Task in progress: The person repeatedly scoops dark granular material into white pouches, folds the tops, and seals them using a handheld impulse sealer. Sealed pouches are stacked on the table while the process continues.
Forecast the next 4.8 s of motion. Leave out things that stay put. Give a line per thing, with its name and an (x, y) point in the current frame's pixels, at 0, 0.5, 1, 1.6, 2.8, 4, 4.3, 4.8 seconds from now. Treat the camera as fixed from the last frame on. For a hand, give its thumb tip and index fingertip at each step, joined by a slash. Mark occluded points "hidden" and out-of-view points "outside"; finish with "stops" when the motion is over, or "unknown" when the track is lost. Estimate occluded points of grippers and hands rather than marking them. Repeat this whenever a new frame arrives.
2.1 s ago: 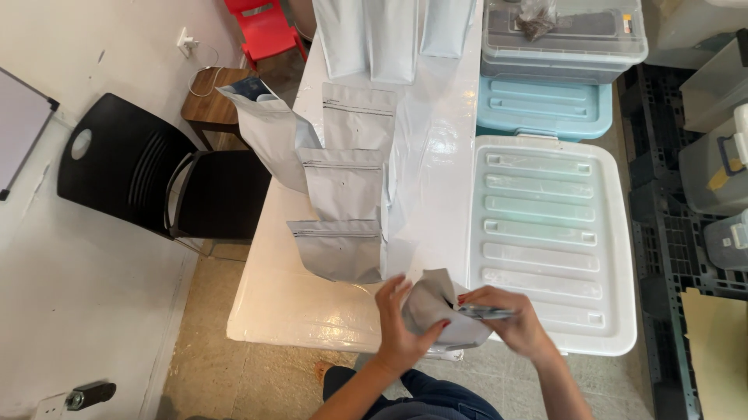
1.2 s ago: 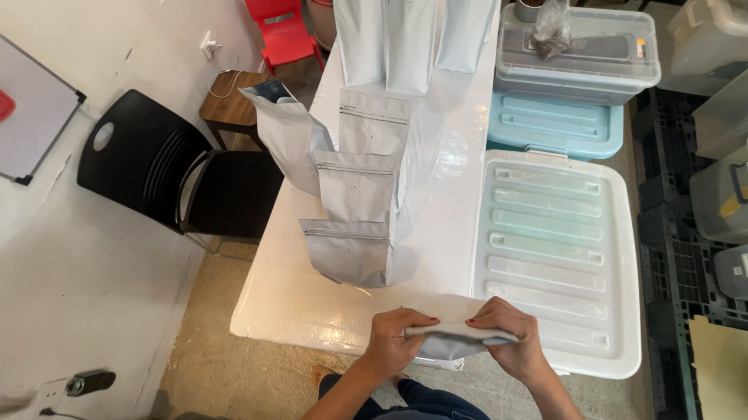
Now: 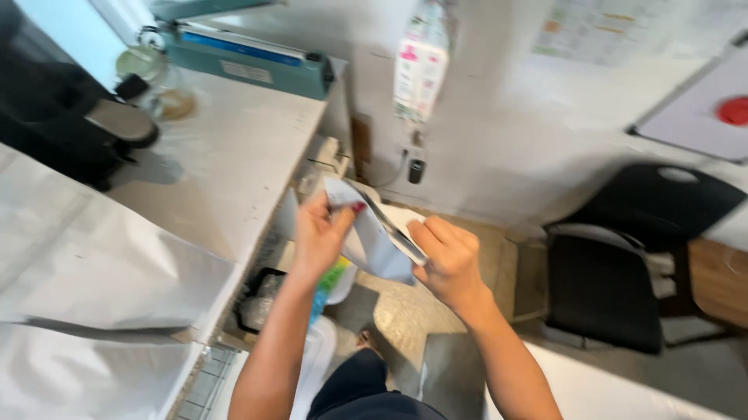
white zip pouch: (376, 237) (251, 129) (254, 105) (256, 129) (252, 119) (253, 118) (253, 121) (211, 64)
teal impulse sealer: (248, 56) (248, 56) (248, 56) (248, 56) (245, 41) (248, 55) (241, 37) (246, 23)
left hand: (361, 209)/(361, 201) (246, 84)/(236, 77) (250, 74)/(240, 74) (250, 85)/(246, 88) (248, 75)/(243, 76) (261, 78)/(251, 81) (257, 76)/(244, 75) (188, 23)/(173, 21)
right hand: (405, 259)/(410, 239) (272, 88)/(268, 92) (264, 59)/(266, 67) (315, 39)/(314, 39) (248, 4)/(259, 13) (278, 62)/(277, 39) (263, 33)/(269, 17) (236, 62)/(232, 37)

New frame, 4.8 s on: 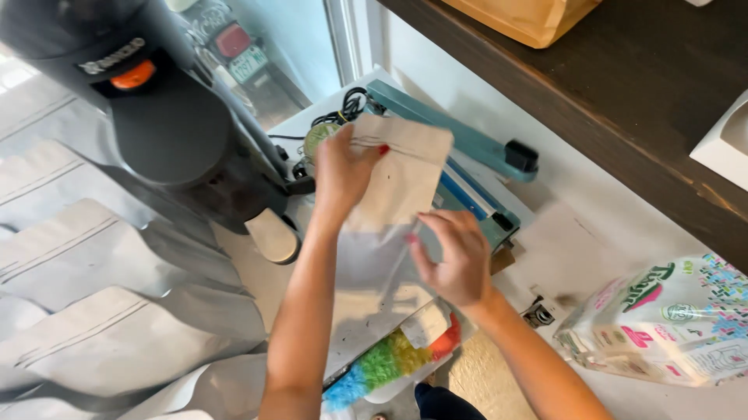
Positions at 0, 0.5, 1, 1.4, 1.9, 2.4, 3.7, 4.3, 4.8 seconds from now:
white zip pouch: (383, 201) (405, 213) (398, 211) (413, 216) (411, 218) (408, 219) (407, 221) (409, 223) (413, 247)
teal impulse sealer: (450, 163) (450, 163) (450, 163) (450, 163) (450, 163) (444, 155) (436, 169) (439, 164) (445, 161)
left hand: (386, 154)/(373, 143) (409, 204)/(367, 140) (409, 164)/(408, 167) (427, 166)/(416, 175) (425, 168)/(418, 179) (426, 168)/(418, 178) (437, 184)/(429, 178) (437, 180)/(425, 177) (430, 214)/(433, 207)
right hand: (407, 238)/(418, 212) (435, 212)/(440, 243) (442, 188)/(430, 190) (463, 194)/(446, 200) (453, 207)/(442, 220) (499, 134)/(491, 131) (458, 201)/(479, 168) (469, 185)/(482, 142) (505, 192)/(498, 166)

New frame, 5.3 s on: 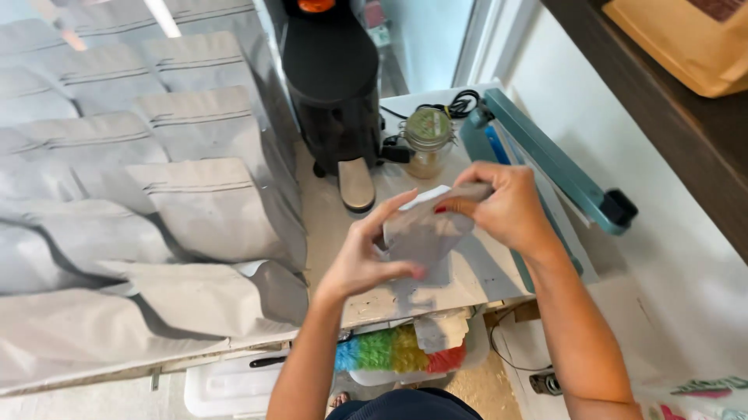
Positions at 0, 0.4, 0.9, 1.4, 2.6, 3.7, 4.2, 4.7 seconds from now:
white zip pouch: (427, 233) (419, 213) (429, 215) (437, 219) (402, 388) outside outside outside
left hand: (411, 239)/(417, 191) (400, 207)/(398, 203) (404, 234)/(417, 222) (409, 257)/(425, 234) (378, 373)/(379, 379) outside outside outside
right hand: (435, 207)/(452, 191) (439, 165)/(440, 165) (450, 219)/(446, 223) (436, 258)/(435, 261) outside outside outside outside

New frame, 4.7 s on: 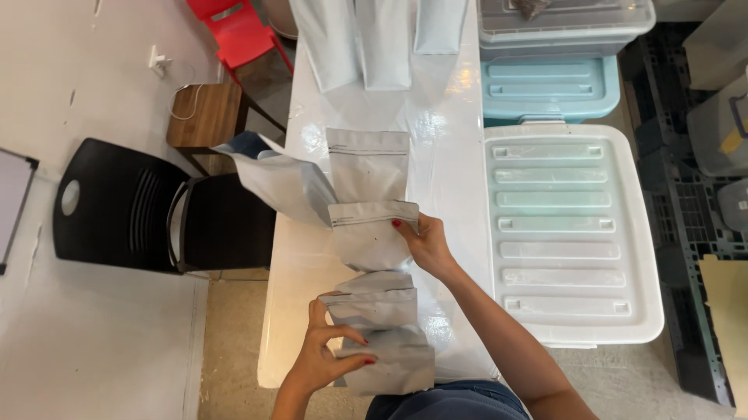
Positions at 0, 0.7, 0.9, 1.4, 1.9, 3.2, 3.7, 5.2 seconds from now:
white zip pouch: (372, 303) (383, 287) (397, 276) (441, 219) (449, 128) (412, 95) (429, 96) (456, 91)
white zip pouch: (374, 233) (479, 215) (480, 221) (498, 147) (499, 86) (481, 89) (475, 55) (470, 36)
tall open white pouch: (441, 26) (441, 26) (441, 26) (441, 26) (441, 26) (441, 26) (441, 26) outside
left hand: (373, 362)/(364, 347) (361, 282)/(364, 282) (370, 271)/(370, 274) (421, 219)/(417, 240) (436, 129)/(435, 141) (377, 94)/(381, 90) (404, 80)/(410, 79) outside
right hand: (398, 222)/(391, 221) (508, 197)/(500, 195) (515, 203)/(511, 202) (512, 121)/(502, 120) (504, 67)/(508, 61) (503, 75)/(499, 58) (496, 56)/(497, 37) outside

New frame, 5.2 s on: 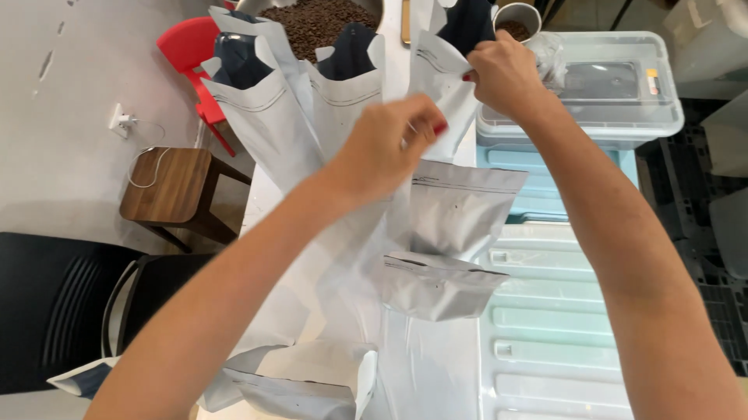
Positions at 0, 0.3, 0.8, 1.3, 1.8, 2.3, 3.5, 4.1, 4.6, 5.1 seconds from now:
tall open white pouch: (444, 84) (553, 162) (572, 397) (423, 371) stops
white zip pouch: hidden (432, 100) (432, 100) (432, 100) (432, 100) (432, 100) (432, 100) (467, 62) (685, 342) outside
left hand: (428, 130)/(439, 136) (493, 287)/(502, 260) outside (302, 387)/(298, 380) outside outside (477, 325)/(477, 308) (474, 324)/(477, 307) (512, 354)/(504, 357) outside
right hand: (473, 73)/(487, 77) (582, 140)/(604, 158) (648, 409)/(656, 413) (449, 399)/(459, 409) outside outside (467, 23)/outside (504, 34)/(510, 42) (742, 326)/outside outside

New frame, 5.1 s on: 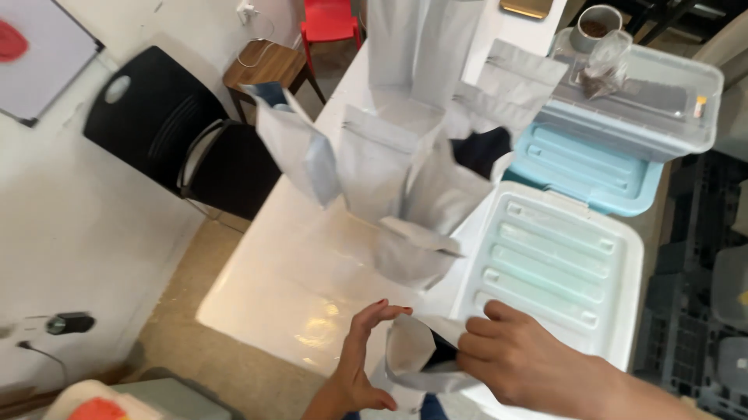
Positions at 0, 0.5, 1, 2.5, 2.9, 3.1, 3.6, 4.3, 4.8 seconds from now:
white zip pouch: (423, 354) (318, 313) (326, 305) (314, 315) (320, 309) (326, 307) (227, 330) outside outside
left hand: (395, 407)/(382, 305) (266, 328)/(262, 311) (269, 315)/(254, 320) (275, 321)/(271, 313) (269, 319)/(271, 308) (270, 303)/(270, 298) (89, 365)/(92, 374) outside outside
right hand: (463, 354)/(478, 368) (285, 342)/(302, 282) (281, 317)/(278, 297) (294, 315)/(292, 309) (315, 303)/(298, 303) (307, 295)/(302, 295) (140, 332)/(145, 337) outside outside

